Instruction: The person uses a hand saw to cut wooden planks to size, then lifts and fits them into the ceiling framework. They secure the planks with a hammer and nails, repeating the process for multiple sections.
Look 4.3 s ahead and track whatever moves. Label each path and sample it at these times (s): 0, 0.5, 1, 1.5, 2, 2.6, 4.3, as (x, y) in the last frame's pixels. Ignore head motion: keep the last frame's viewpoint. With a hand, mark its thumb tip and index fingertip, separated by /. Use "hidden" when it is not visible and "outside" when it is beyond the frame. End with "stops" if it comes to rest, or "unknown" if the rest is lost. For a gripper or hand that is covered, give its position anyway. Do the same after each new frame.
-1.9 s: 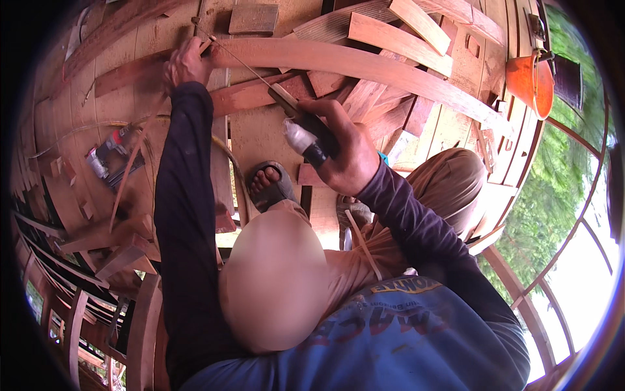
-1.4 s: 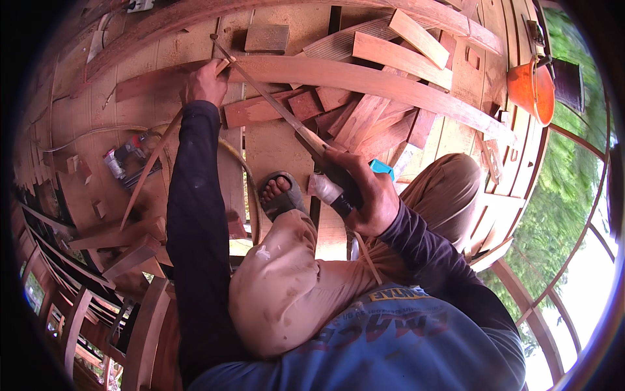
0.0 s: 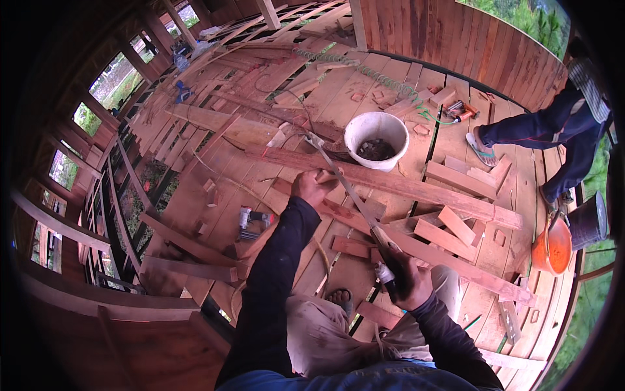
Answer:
hand saw: (361, 207) (391, 231) (413, 231) (403, 227) (397, 224) (399, 231) (508, 251)
narrow wooden plank: (266, 235) (319, 174) (330, 169) (331, 166) (333, 179) (321, 173) (336, 191)
left hand: (339, 185)/(330, 181) (337, 179)/(335, 171) (346, 171)/(334, 164) (348, 171)/(337, 165) (347, 184)/(337, 176) (341, 177)/(336, 171) (335, 193)/(329, 188)
right hand: (383, 274)/(394, 250) (403, 295)/(412, 270) (417, 300)/(427, 272) (406, 281)/(413, 254) (401, 288)/(410, 264) (397, 280)/(403, 254) (467, 276)/(473, 269)

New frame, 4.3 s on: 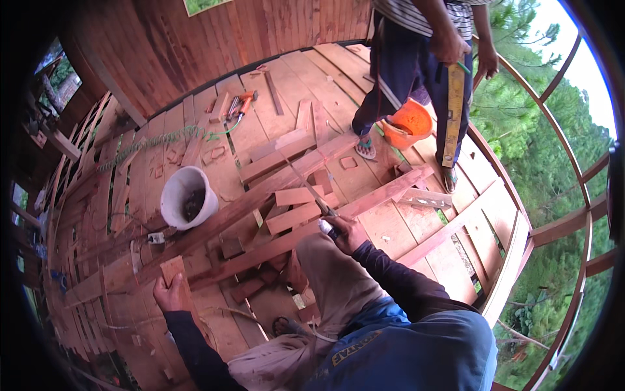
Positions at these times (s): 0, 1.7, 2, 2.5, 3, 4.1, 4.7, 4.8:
hand saw: (312, 193) (294, 191) stops
right hand: (323, 228)/(323, 218) outside/(138, 339) unknown

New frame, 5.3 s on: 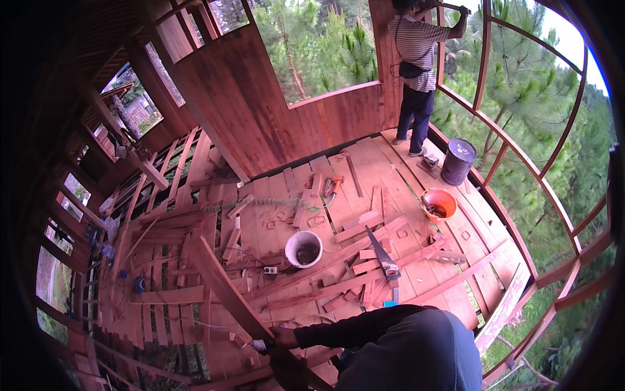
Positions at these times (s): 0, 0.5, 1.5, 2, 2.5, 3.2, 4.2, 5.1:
narrow wooden plank: (244, 315) (256, 308) outside outside hidden hidden hidden hidden
left hand: (295, 345)/(279, 339) (300, 346)/(281, 340) outside outside outside unknown
right hand: (261, 347)/(255, 344) (267, 341)/(262, 339) outside outside unknown

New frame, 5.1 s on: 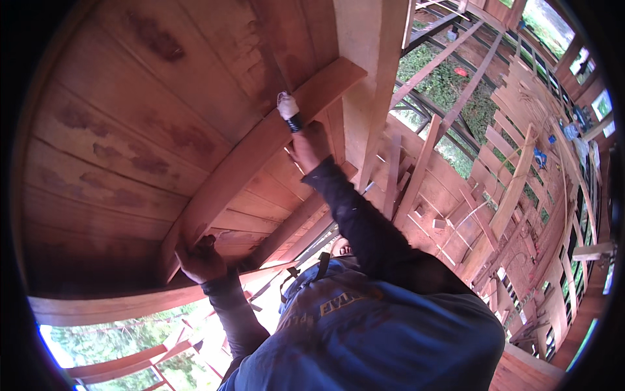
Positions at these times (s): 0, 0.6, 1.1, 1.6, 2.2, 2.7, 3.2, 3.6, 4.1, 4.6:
narrow wooden plank: (254, 152) (252, 156) (251, 155) (242, 167) (244, 164) (231, 175) (231, 172) (242, 156) (234, 156) (231, 167)
left hand: (175, 242)/(184, 225) (175, 243)/(179, 227) (175, 244)/(178, 228) (172, 247)/(177, 228) (164, 247)/(165, 236) (168, 254)/(171, 242) (164, 251)/(167, 241) (162, 251)/(167, 237) (163, 251)/(168, 238) (163, 245)/(168, 234)
right hand: (288, 117)/(292, 138) (331, 33)/(332, 38) (308, 70)/(315, 68) (369, 80)/(363, 102) (322, 94)/(316, 101) (319, 89)/(319, 96) (317, 89)/(318, 97) (336, 106)/(328, 119) (336, 232)/(329, 243) (308, 102)/(299, 113)

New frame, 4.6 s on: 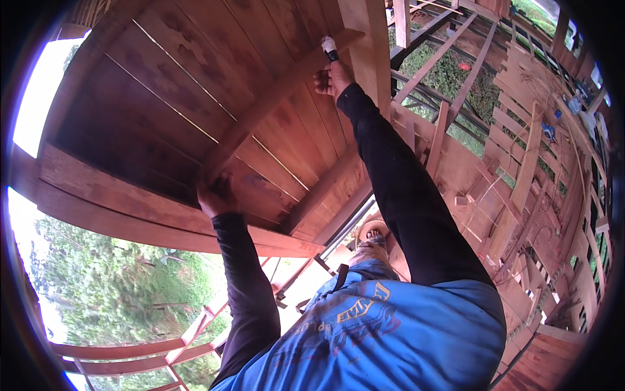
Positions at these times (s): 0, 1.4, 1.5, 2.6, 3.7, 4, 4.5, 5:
narrow wooden plank: (269, 103) (276, 129) (277, 127) (293, 136) (281, 145) (283, 141) (286, 139) (288, 144)
left hand: (199, 175)/(206, 166) (187, 197)/(194, 190) (191, 196)/(197, 190) (213, 199)/(219, 190) stops
right hand: (326, 59)/(320, 69) (368, 84)/(353, 72) (363, 77)/(349, 62) (335, 55)/(323, 55) (320, 90)/(322, 90) (319, 90)/(319, 96) (361, 60)/(358, 65) (339, 41)/(342, 48)

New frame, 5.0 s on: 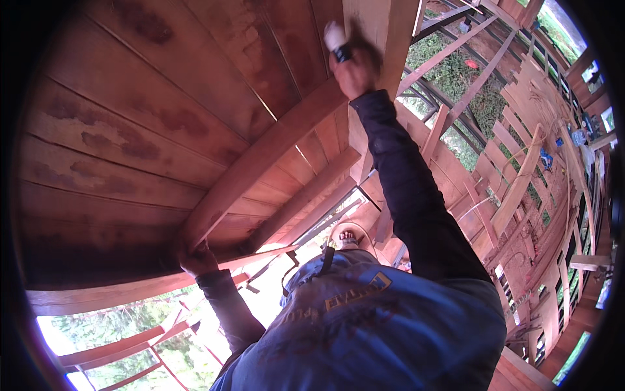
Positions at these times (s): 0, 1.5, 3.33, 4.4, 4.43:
narrow wooden plank: (262, 153) (249, 163) (250, 173) stops
left hand: (177, 242)/(181, 230) (179, 239)/(189, 228) (275, 351)/(277, 354) (187, 305)/(187, 304) (187, 304)/(188, 303)
right hand: (335, 56)/(338, 66) (353, 194)/(345, 213) (371, 288)/(370, 293) (301, 317)/(300, 314) (301, 317)/(300, 314)

